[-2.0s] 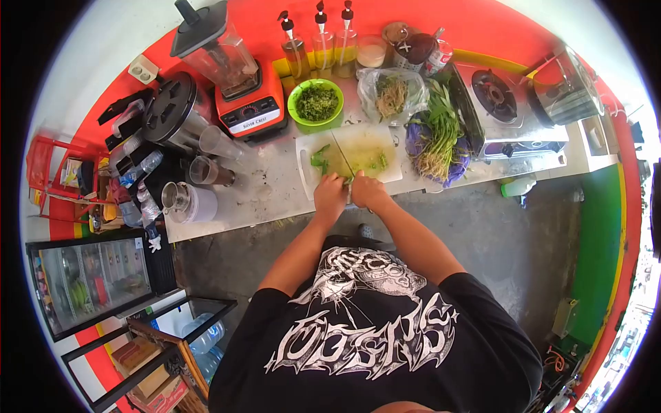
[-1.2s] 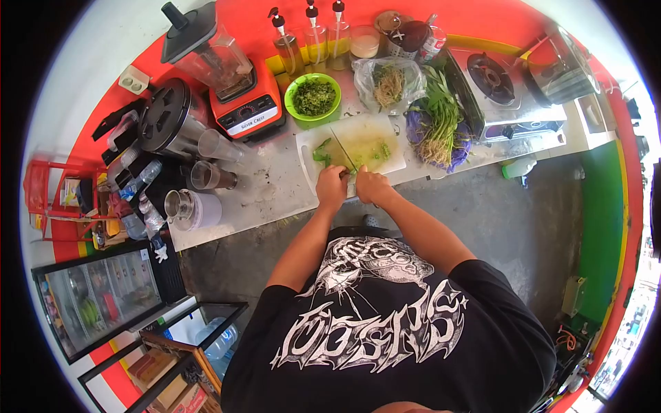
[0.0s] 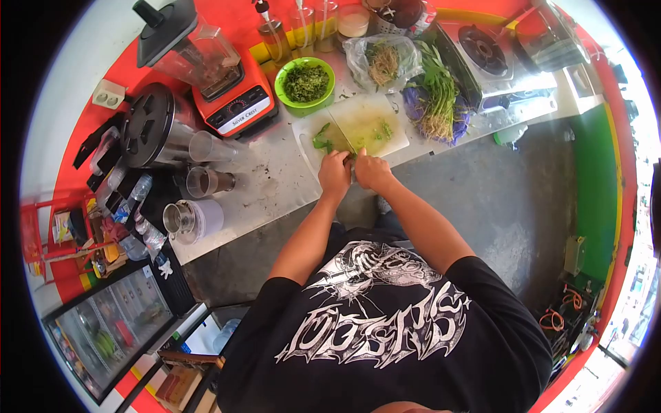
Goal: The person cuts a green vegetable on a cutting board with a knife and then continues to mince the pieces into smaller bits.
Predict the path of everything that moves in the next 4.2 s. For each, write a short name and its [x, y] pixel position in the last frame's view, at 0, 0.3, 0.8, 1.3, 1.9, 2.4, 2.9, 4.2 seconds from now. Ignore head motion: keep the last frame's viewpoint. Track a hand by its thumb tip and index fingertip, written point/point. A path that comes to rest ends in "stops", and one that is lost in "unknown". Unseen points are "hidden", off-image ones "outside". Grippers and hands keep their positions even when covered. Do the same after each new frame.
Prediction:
kitchen knife: [345, 138] [348, 142] [369, 135] [368, 141] [356, 144] [354, 142] stops
right hand: [363, 171]/[366, 158] [362, 172]/[367, 161] [385, 161]/[389, 152] [382, 157]/[389, 154] [376, 165]/[379, 158] [375, 162]/[377, 153] [376, 163]/[378, 153] [374, 169]/[375, 157]

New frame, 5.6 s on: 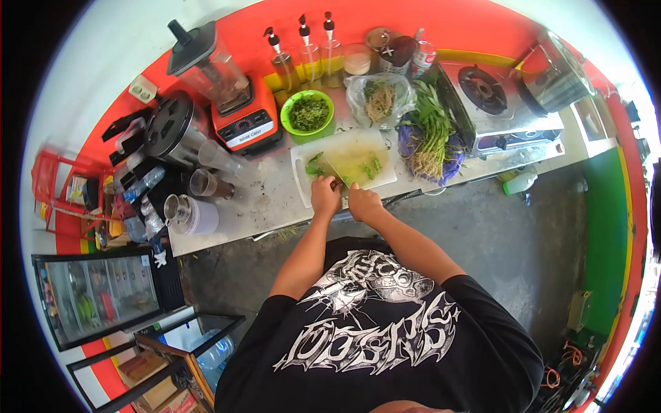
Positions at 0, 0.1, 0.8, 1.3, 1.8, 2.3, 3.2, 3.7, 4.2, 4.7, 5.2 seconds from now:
kitchen knife: [338, 176] [347, 169] [347, 174] [345, 175] [342, 170] [342, 171] [341, 173] [354, 160] [352, 170] [351, 165] [345, 171]
green vegetable stalk: [340, 186] [341, 184] [343, 185] [341, 183] [342, 185] [340, 186] [340, 186] [324, 180] [324, 179] [341, 182] [342, 184]
left hand: [341, 183]/[337, 181] [342, 182]/[339, 180] [344, 183]/[341, 181] [343, 184]/[339, 181] [343, 185]/[338, 184] [342, 185]/[338, 185] [340, 185]/[338, 184] [323, 180]/[322, 178] [324, 182]/[321, 179] [339, 185]/[335, 182] [334, 189]/[338, 179]
right hand: [358, 202]/[360, 191] [362, 201]/[366, 192] [354, 198]/[363, 194] [357, 201]/[361, 193] [356, 198]/[360, 190] [355, 195]/[359, 188] [353, 198]/[358, 192] [359, 184]/[367, 182] [363, 193]/[371, 187] [358, 187]/[368, 184] [355, 193]/[364, 190]

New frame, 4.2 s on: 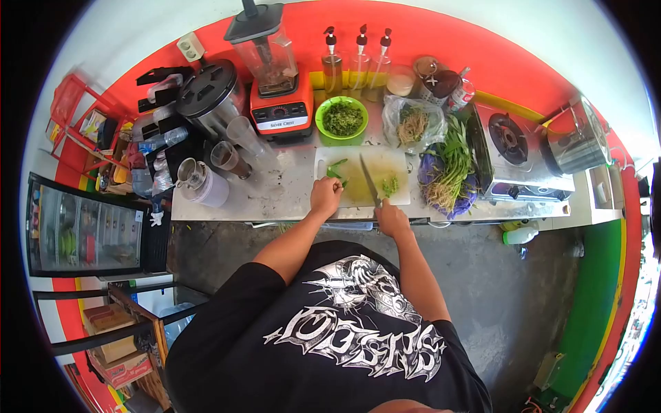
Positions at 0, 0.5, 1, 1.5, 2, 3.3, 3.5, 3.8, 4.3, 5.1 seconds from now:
green vegetable stalk: [343, 185] [358, 192] stops
left hand: [342, 188]/[339, 185] [356, 194]/[353, 191] [350, 197]/[356, 188] stops
right hand: [376, 208]/[385, 204] [373, 201]/[383, 201] [369, 205]/[378, 205] [374, 211]/[383, 211] [370, 208]/[379, 207] [365, 206]/[372, 202] stops

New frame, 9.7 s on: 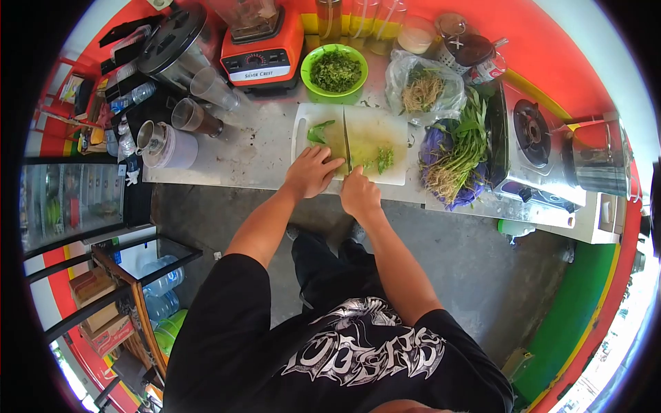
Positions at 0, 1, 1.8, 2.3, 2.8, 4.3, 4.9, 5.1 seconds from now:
kitchen knife: [347, 148] [373, 150] [353, 150] [351, 148] [349, 144] [366, 143] [371, 152] [376, 152]
green vegetable leaf: [316, 135] [316, 135] [316, 135] [316, 135] [316, 135] [315, 134] [304, 143] [308, 145]
left hand: [331, 168]/[341, 158] [332, 168]/[348, 155] [332, 167]/[341, 154] [331, 167]/[340, 154] [332, 169]/[341, 156] [321, 154]/[322, 136] [303, 143]/[302, 134] [307, 144]/[307, 136]
right hand: [345, 176]/[357, 175] [366, 177]/[376, 179] [351, 178]/[362, 177] [346, 179]/[358, 178] [345, 171]/[357, 170] [355, 167]/[368, 170] [363, 178]/[377, 179] [368, 177]/[381, 179]

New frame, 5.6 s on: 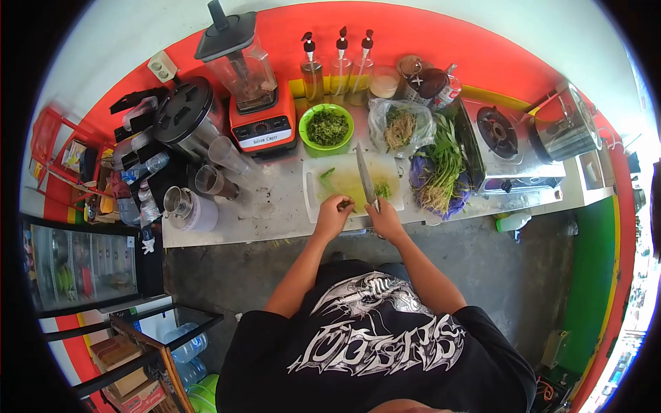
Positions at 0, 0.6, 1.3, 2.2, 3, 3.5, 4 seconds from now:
kitchen knife: [367, 181] [354, 180] [345, 181] [367, 192] [361, 203] [362, 204] [358, 195]
left hand: [351, 203]/[350, 199] [351, 207]/[350, 193] [344, 214]/[343, 198] [345, 206]/[351, 199] [339, 209]/[348, 200] stops
right hand: [367, 204]/[374, 203] [357, 207]/[359, 208] [350, 209]/[351, 203] [372, 213]/[381, 215] [371, 224]/[381, 224] [371, 223]/[379, 225] [365, 214]/[375, 213]

